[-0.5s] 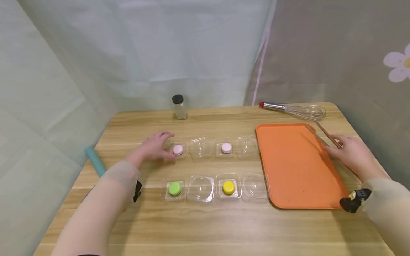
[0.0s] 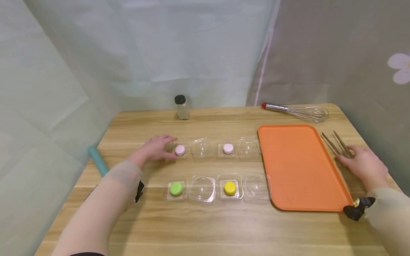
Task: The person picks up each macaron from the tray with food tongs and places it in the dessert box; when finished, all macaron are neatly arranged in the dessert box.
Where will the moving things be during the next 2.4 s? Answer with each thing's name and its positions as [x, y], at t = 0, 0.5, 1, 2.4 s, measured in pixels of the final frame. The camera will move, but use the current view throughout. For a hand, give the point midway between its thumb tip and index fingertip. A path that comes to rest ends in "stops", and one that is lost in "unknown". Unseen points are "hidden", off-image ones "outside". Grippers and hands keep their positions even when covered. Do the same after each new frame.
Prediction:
left hand: [170, 148] [167, 145] [160, 136] [172, 124]
right hand: [336, 152] [336, 153] [338, 133] [280, 122]

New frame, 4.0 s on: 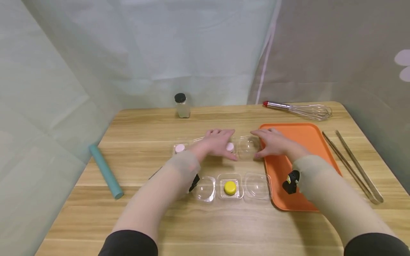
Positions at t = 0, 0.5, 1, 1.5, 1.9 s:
clear plastic dome lid: [249, 146] [248, 143] [241, 140] [233, 138] [233, 136]
right hand: [246, 144] [248, 139] [237, 138] [236, 137] [234, 133]

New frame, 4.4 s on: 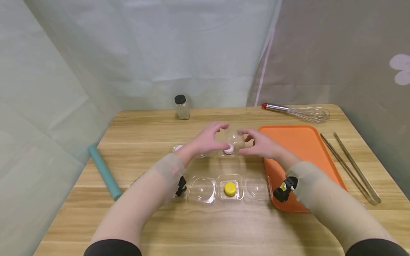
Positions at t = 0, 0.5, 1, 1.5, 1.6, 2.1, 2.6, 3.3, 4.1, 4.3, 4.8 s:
clear plastic dome lid: [234, 139] [228, 141] [226, 146] [227, 148] [226, 147] [229, 147] [226, 149] [226, 149] [226, 149] [226, 149] hidden
clear plastic dome lid: hidden hidden hidden hidden hidden [205, 148] [205, 148] [203, 142] [199, 140] [198, 139] [196, 134]
left hand: [223, 135] [218, 139] [215, 145] [214, 147] [214, 147] [200, 144] [194, 148] [194, 141] [193, 139] [195, 139] [193, 131]
right hand: [231, 142] [228, 142] [224, 145] [223, 148] [223, 148] [225, 145] [215, 145] [208, 139] [199, 135] stops

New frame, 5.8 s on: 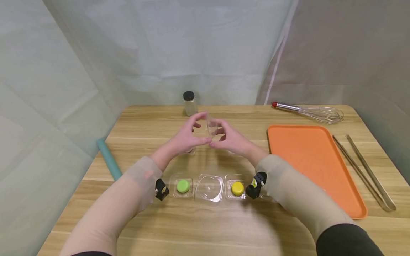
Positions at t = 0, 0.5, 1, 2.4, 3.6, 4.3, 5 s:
clear plastic dome lid: [209, 128] [207, 133] [198, 137] [186, 145] stops
clear plastic dome lid: [209, 188] [209, 188] [209, 188] [209, 188] [209, 188] [209, 188] [204, 174]
left hand: [202, 126] [197, 126] [187, 134] [174, 145] [193, 174] [198, 187] [195, 174]
right hand: [203, 133] [204, 137] [198, 138] [184, 144] [211, 170] stops

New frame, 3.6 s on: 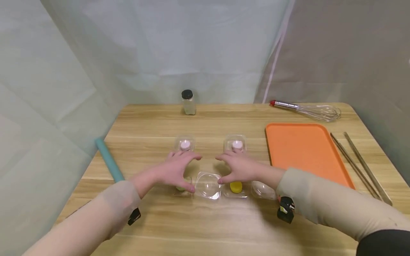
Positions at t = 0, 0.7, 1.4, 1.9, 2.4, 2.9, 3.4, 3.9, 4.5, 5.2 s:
clear plastic dome lid: [208, 186] [208, 187] [203, 173] [204, 171] [195, 168] [182, 164] [181, 168] [181, 173] [180, 184] [181, 184]
left hand: [192, 173] [196, 186] [194, 172] [194, 170] [192, 166] [179, 160] [172, 165] [169, 169] [167, 183] [167, 184]
right hand: [210, 169] [214, 169] [212, 167] [204, 165] [194, 165] [197, 162] [181, 169] [179, 173] [178, 183] [179, 185]

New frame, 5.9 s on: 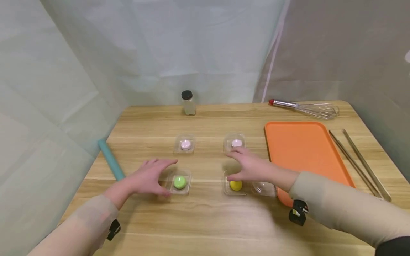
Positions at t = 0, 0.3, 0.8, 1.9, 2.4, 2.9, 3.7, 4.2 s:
clear plastic dome lid: [263, 186] [263, 186] [263, 186] [268, 177] [259, 167] [241, 158] [242, 153] [241, 150]
left hand: [168, 177] [185, 170] [224, 169] [251, 176] [239, 165] [227, 157] [223, 152] [222, 152]
right hand: [219, 166] [233, 167] [255, 173] [263, 176] [252, 165] [242, 154] [240, 146] [239, 142]

